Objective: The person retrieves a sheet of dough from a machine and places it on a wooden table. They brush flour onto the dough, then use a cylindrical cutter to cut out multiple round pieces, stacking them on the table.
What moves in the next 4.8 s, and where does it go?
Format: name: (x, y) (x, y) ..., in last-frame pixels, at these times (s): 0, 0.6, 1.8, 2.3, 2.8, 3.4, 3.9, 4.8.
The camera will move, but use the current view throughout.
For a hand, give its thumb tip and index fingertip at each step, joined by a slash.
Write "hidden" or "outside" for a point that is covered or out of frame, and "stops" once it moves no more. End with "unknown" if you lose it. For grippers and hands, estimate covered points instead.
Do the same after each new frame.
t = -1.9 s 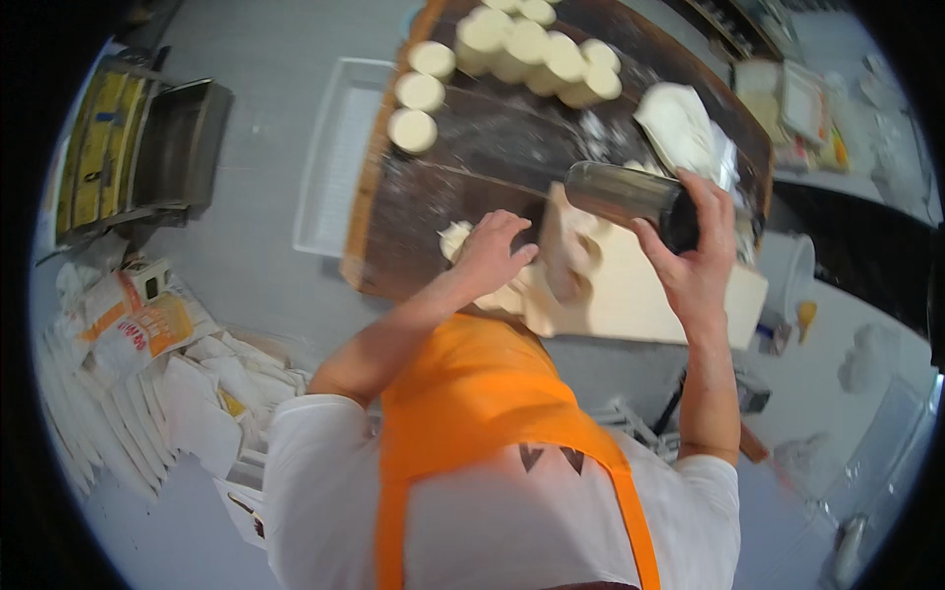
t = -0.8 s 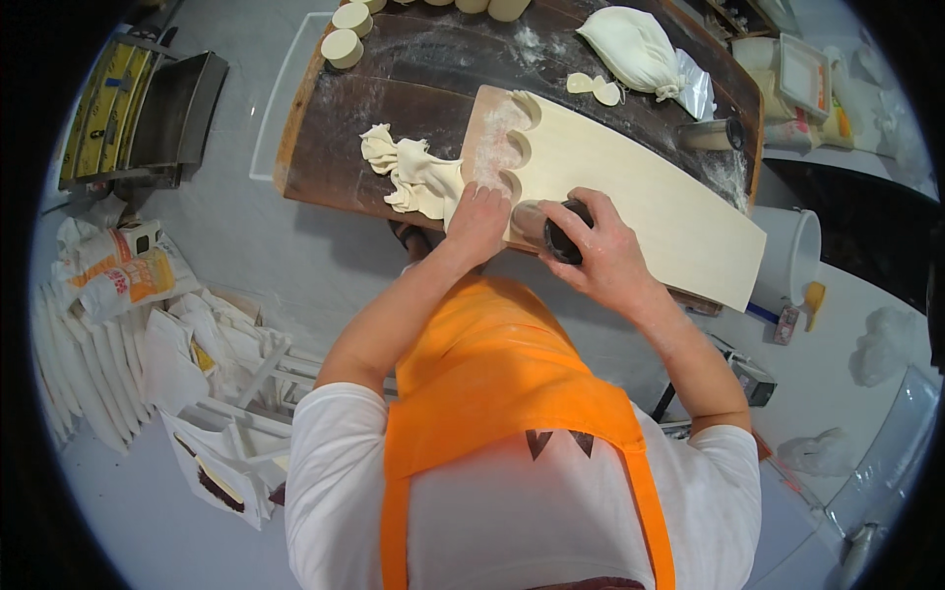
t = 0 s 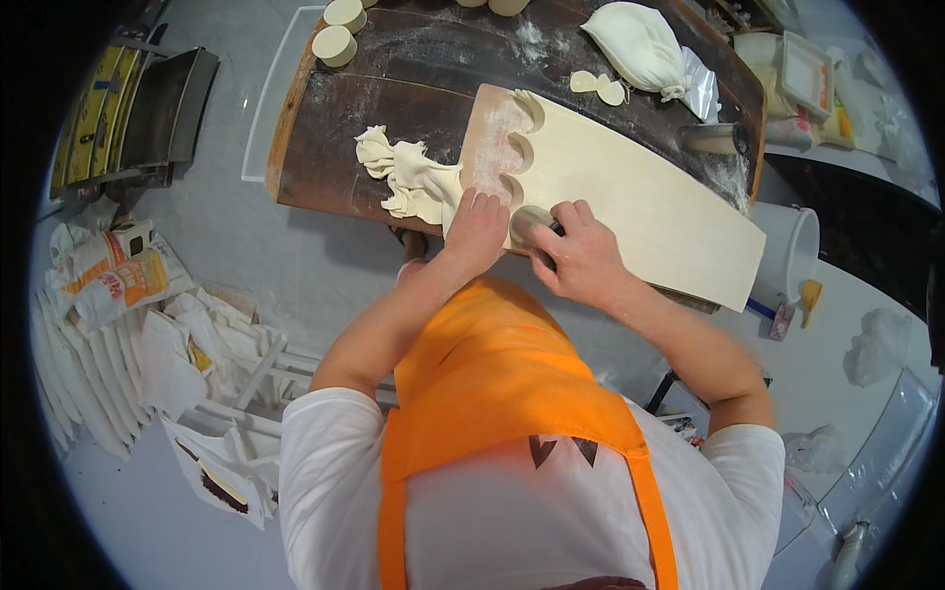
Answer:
cylindrical metal dough cutter: (537, 229) (535, 227) (545, 223) (545, 223) (545, 223) (545, 223) (529, 231) (425, 252)
bunch of dough scraps: (411, 177) (411, 177) (411, 177) (401, 176) (278, 126) (291, 103) stops
left hand: (496, 238)/(499, 215) (495, 241)/(494, 224) (478, 260)/(484, 247) (402, 150)/(393, 128) (256, 95)/(275, 95) (302, 123)/(306, 127) (435, 202)/(433, 197) (404, 223)/(420, 221)
right hand: (541, 252)/(540, 237) (529, 244)/(530, 224) (496, 231)/(489, 241) (436, 181)/(424, 179) (286, 80)/(276, 95) (383, 176)/(395, 167) (516, 220)/(528, 172) (419, 269)/(403, 222)

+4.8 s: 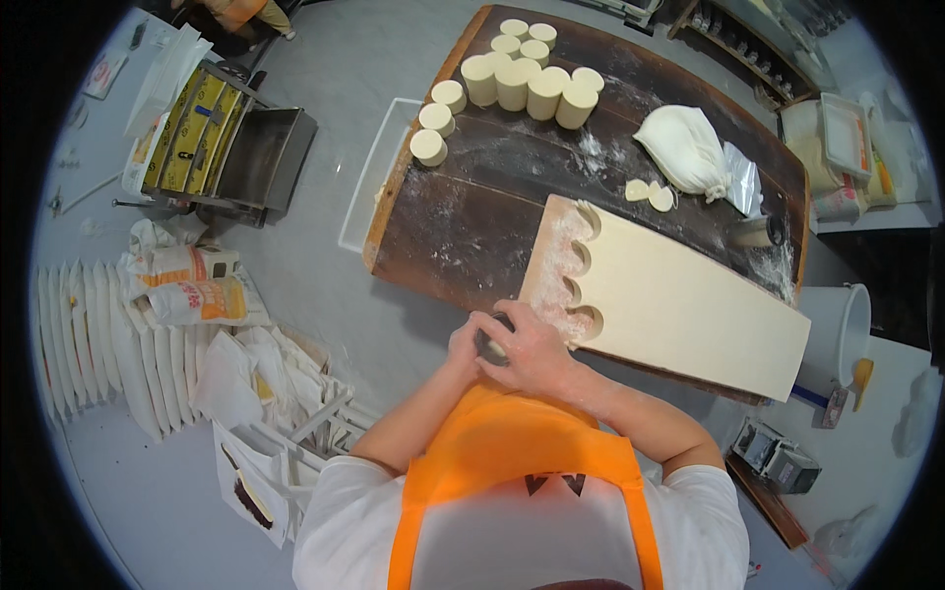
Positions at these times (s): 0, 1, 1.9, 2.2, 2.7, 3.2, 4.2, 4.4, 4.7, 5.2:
cylindrical metal dough cutter: (495, 342) (600, 161) stops
stack of round dough wrappers: hidden (489, 187) (511, 171) (495, 173) (477, 127) (480, 121) (473, 111) stops
left hand: (479, 315)/(494, 315) (459, 149)/(490, 164) (486, 200)/(482, 156) (488, 241)/(482, 208) (468, 274)/(464, 259) (458, 280)/(455, 266) (489, 263)/(490, 252) (460, 275)/(462, 259) (367, 299)/(368, 284) (291, 345)/(291, 349)
right hand: (488, 356)/(480, 318) (493, 163)/(491, 170) (517, 162)/(488, 154) (499, 151)/(489, 157) (475, 116)/(483, 120) (470, 123)/(489, 118) (479, 277)/(478, 267) (408, 260)/(406, 250) (366, 264)/(375, 264) (342, 248)/(353, 255)

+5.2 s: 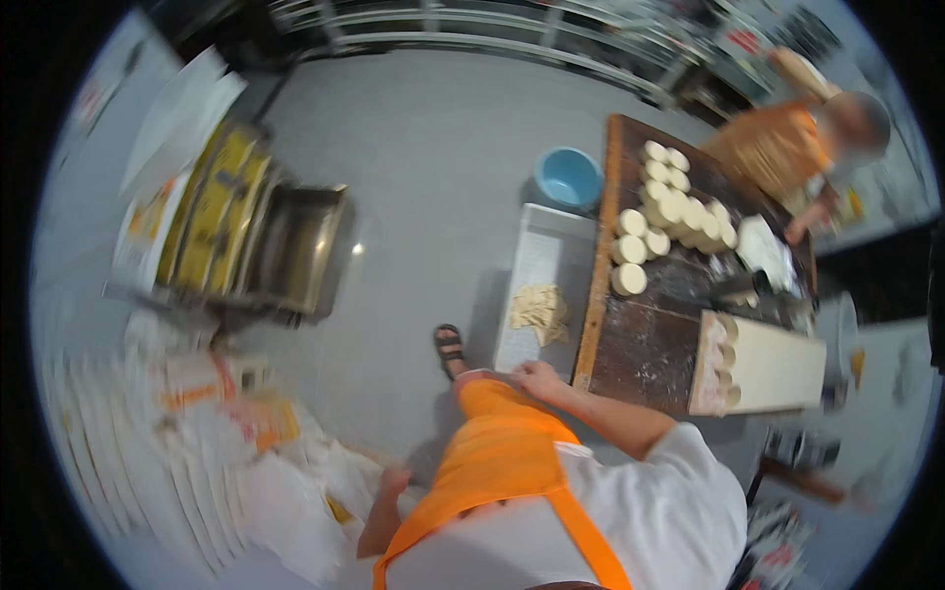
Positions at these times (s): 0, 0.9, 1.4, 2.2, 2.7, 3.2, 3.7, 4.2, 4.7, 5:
left hand: (410, 472)/(409, 476) (319, 176)/(320, 181) (292, 80)/(292, 89) (223, 75)/(224, 79) (190, 106)/(193, 108) (160, 98)/(161, 102) (146, 122)/(148, 122) (127, 106)/(128, 107) (116, 132)/(116, 134) (106, 130)/(106, 132)
right hand: (510, 374)/(515, 378) (422, 105)/(431, 107) (355, 37)/(360, 38) (269, 47)/(273, 41) (226, 58)/(228, 55) (188, 69)/(189, 70) (150, 86)/(150, 88) (144, 91)/(146, 92) (113, 117)/(113, 119) (125, 111)/(126, 111)

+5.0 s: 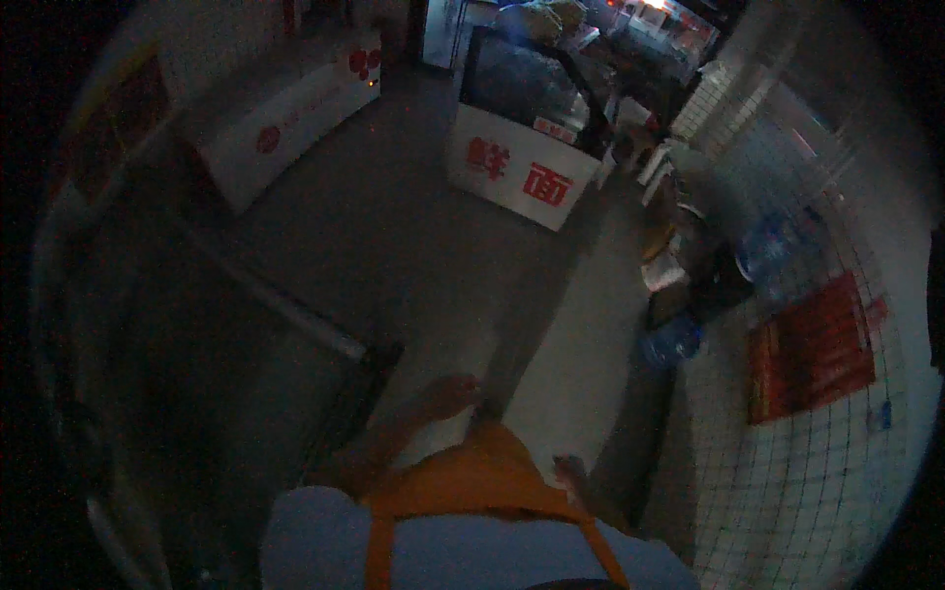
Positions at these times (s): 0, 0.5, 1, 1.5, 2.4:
left hand: (472, 398)/(471, 388) (387, 286)/(383, 290) (367, 160)/(364, 165) (370, 105)/(367, 110) (459, 42)/(456, 45)
right hand: (547, 468)/(550, 463) (487, 193)/(491, 196) (425, 135)/(427, 140) (399, 50)/(397, 54) (491, 53)/(492, 58)

